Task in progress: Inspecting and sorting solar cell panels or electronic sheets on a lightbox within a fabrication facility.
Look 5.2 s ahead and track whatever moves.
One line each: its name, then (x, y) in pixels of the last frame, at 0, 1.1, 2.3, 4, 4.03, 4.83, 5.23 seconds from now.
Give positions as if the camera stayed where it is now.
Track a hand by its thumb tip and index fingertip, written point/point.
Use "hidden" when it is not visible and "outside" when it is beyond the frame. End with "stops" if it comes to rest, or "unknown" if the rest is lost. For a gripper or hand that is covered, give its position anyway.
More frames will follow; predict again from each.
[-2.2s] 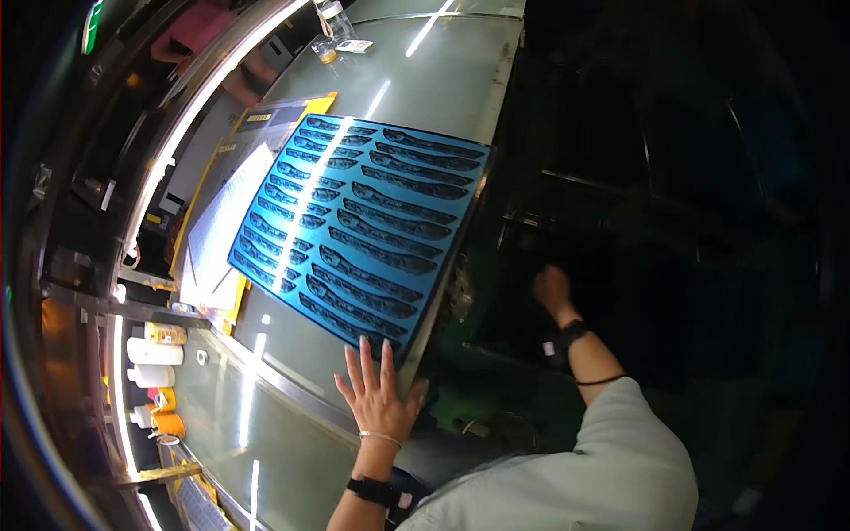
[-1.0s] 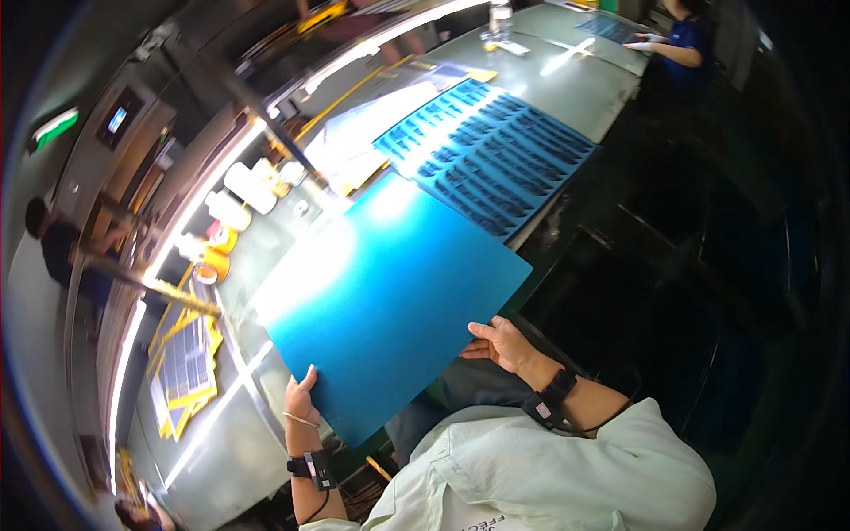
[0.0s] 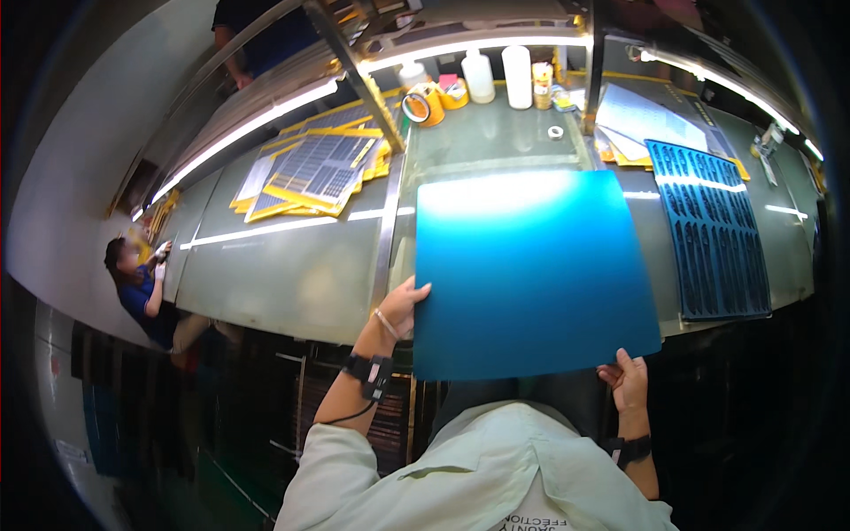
blue metal sheet: (531, 272) (452, 141) (525, 245) (488, 276) stops
blue metal sheet: (708, 228) (708, 228) (708, 228) (736, 262) (744, 259) (713, 255) (690, 266)
clear film with detailed black patterns: (708, 228) (708, 228) (708, 228) (733, 262) (741, 258) hidden hidden
clear film with solid black patterns: hidden hidden hidden hidden hidden (709, 253) (752, 274)
left hand: (431, 283)/(442, 275) (306, 201)/(299, 152) (442, 363)/(454, 333) (457, 352)/(470, 321) (463, 339)/(476, 309) (635, 237)/(648, 254) (629, 219)/(641, 234)
right hand: (622, 349)/(616, 349) (707, 213)/(708, 171) (623, 311)/(613, 282) (803, 324)/(806, 317) (811, 319)/(813, 312) (647, 345)/(657, 317) (723, 284)/(719, 287)

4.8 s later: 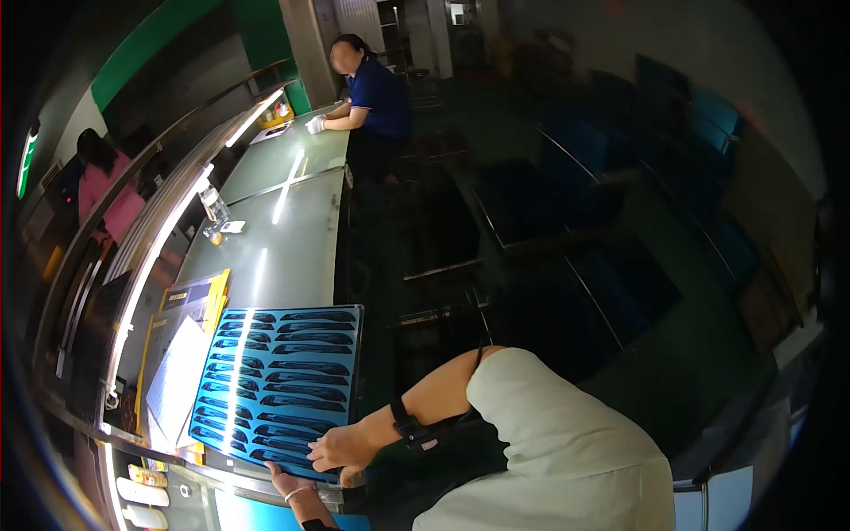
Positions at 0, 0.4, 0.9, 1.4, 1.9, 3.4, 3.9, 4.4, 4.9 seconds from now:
blue metal sheet: (270, 385) (283, 407) (283, 394) (272, 390) stops
clear film with solid black patterns: (270, 385) (269, 372) (132, 430) (277, 462) outside outside outside outside outside
left hand: (262, 459)/(278, 441) (244, 470)/(259, 452) (272, 443)/(289, 441) (247, 525)/(259, 520) outside outside outside outside outside
right hand: (346, 483)/(322, 467) (277, 421)/(281, 421) (206, 373)/(195, 382) (366, 396)/(355, 387) (368, 512)/(367, 506) (368, 513)/(367, 504) (369, 512)/(367, 505) (369, 491)/(337, 486) (374, 480)/(344, 473)

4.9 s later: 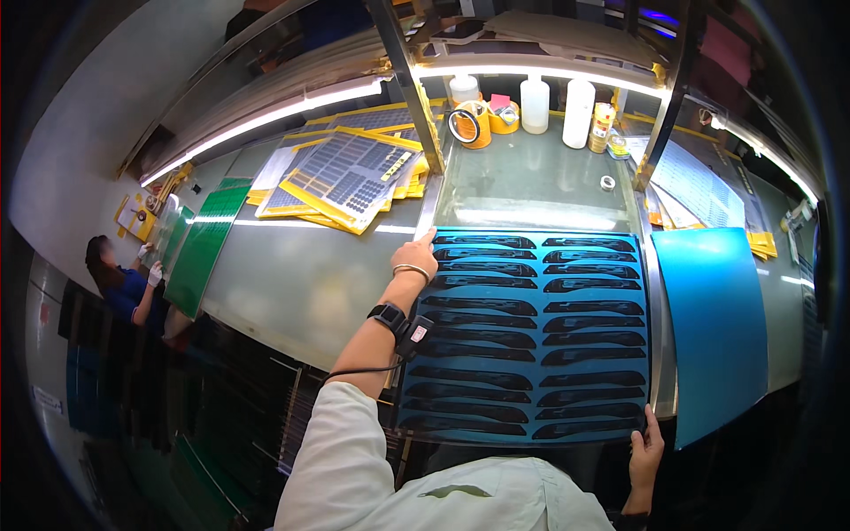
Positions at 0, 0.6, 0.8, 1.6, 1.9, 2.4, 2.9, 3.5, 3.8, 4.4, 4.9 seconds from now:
blue metal sheet: (535, 335) (535, 335) (535, 335) (535, 335) (535, 335) (549, 347) (628, 213) (547, 317) (560, 325) (552, 330) (552, 330)
blue metal sheet: (715, 321) (715, 321) (715, 321) (715, 321) (715, 321) (715, 321) (715, 321) (709, 322) (707, 326) (765, 373) (720, 374)
clear film with detailed black patterns: hidden hidden hidden hidden hidden hidden hidden hidden hidden (776, 385) (725, 378)
left hand: (430, 248)/(432, 229) (450, 251)/(443, 234) (448, 250)/(443, 232) (459, 252)/(434, 229) (438, 308)/(414, 280) (394, 410)/(404, 421) (316, 435)/(295, 321) (508, 360)/(496, 313) (516, 351)/(513, 305) (710, 312)/(740, 344) (675, 360)/(690, 373)
right hand: (637, 435)/(651, 406) (643, 408)/(653, 383) (638, 301)/(641, 278) (638, 355)/(655, 324) (640, 467)/(652, 444) (651, 408)/(645, 387) (784, 241)/(762, 237) (751, 380)/(755, 394) (744, 393)/(735, 397) (750, 482)/(759, 465) (654, 464)/(663, 457)

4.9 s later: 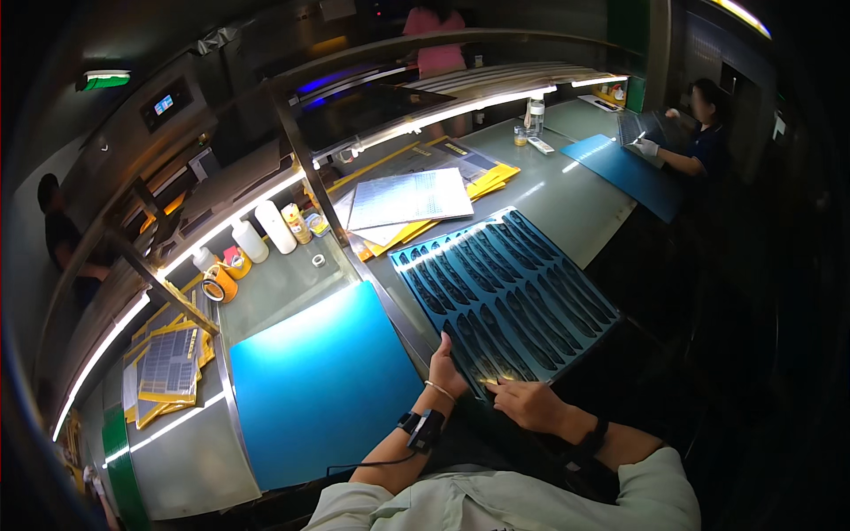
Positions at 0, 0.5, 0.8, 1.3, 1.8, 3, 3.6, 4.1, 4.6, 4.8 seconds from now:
blue metal sheet: (502, 303) (505, 315) (490, 272) stops
clear film with detailed black patterns: (502, 303) (529, 267) (467, 151) (455, 313) (333, 375) (340, 394) stops
left hand: (446, 332)/(473, 327) (451, 314)/(452, 312) (437, 297)/(438, 301) (339, 303)/(381, 305) (251, 400)/(254, 396) (246, 374)/(233, 367) (245, 372)/(241, 363) (248, 373)/(239, 364) stops
right hand: (498, 410)/(500, 399) (637, 230)/(637, 240) (659, 226)/(651, 218) (589, 360)/(587, 350) (473, 411)/(468, 407) (479, 404)/(479, 396) (478, 406)/(473, 392) (374, 303)/(368, 285) (368, 300)/(368, 276) (401, 335)/(398, 307)

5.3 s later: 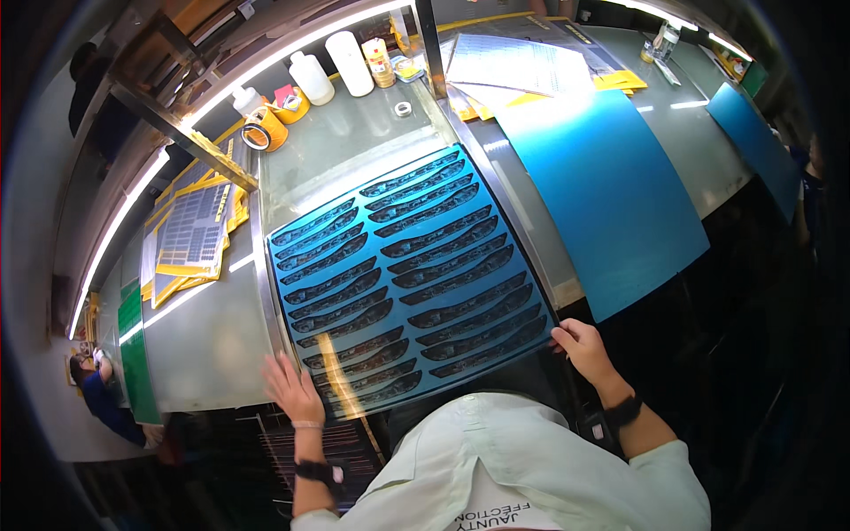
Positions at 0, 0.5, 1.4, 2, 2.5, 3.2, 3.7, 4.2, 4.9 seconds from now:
blue metal sheet: (396, 281) (397, 284) outside outside stops
blue metal sheet: (608, 192) (608, 192) (608, 192) (600, 187) (597, 257) (746, 355) (682, 328) (649, 314) hidden
clear film with detailed black patterns: (396, 281) (398, 284) outside outside stops
left hand: (304, 372)/(281, 356) (313, 410)/(327, 416) (478, 246)/(489, 234) (479, 275)/(479, 267) (411, 233)/(404, 207) (435, 253)/(428, 213) (439, 273)/(431, 213) unknown
right hand: (560, 327)/(559, 328) (545, 316)/(533, 312) outside (671, 185)/(690, 190) (651, 306)/(640, 295) (729, 422)/(735, 415) (655, 354)/(667, 348) (623, 342)/(639, 335) (628, 337)/(640, 333)

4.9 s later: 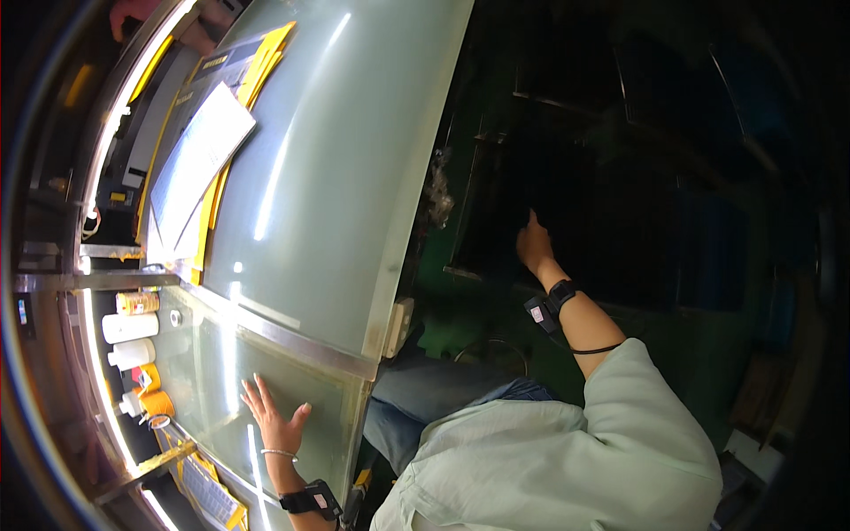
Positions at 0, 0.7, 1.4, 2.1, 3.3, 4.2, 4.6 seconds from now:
blue metal sheet: (65, 182) (65, 182) (65, 182) (65, 182) (65, 182) (65, 182) (72, 161)
clear film with detailed black patterns: (65, 182) (65, 182) (65, 182) (65, 182) (65, 182) (65, 182) (72, 161)
blue metal sheet: hidden hidden hidden hidden (288, 322) (299, 413) (294, 395)
left hand: (310, 410)/(255, 376) (309, 412)/(255, 377) (313, 419)/(257, 382) (311, 416)/(255, 382) (253, 416)/(255, 394) (275, 488)/(277, 479) (283, 477)/(289, 474)
right hand: (527, 230)/(536, 209) (521, 224)/(529, 201) (510, 212)/(520, 204) (504, 209)/(507, 215) (432, 310)/(415, 294) (214, 191)/(235, 209) (98, 118)/(106, 126)

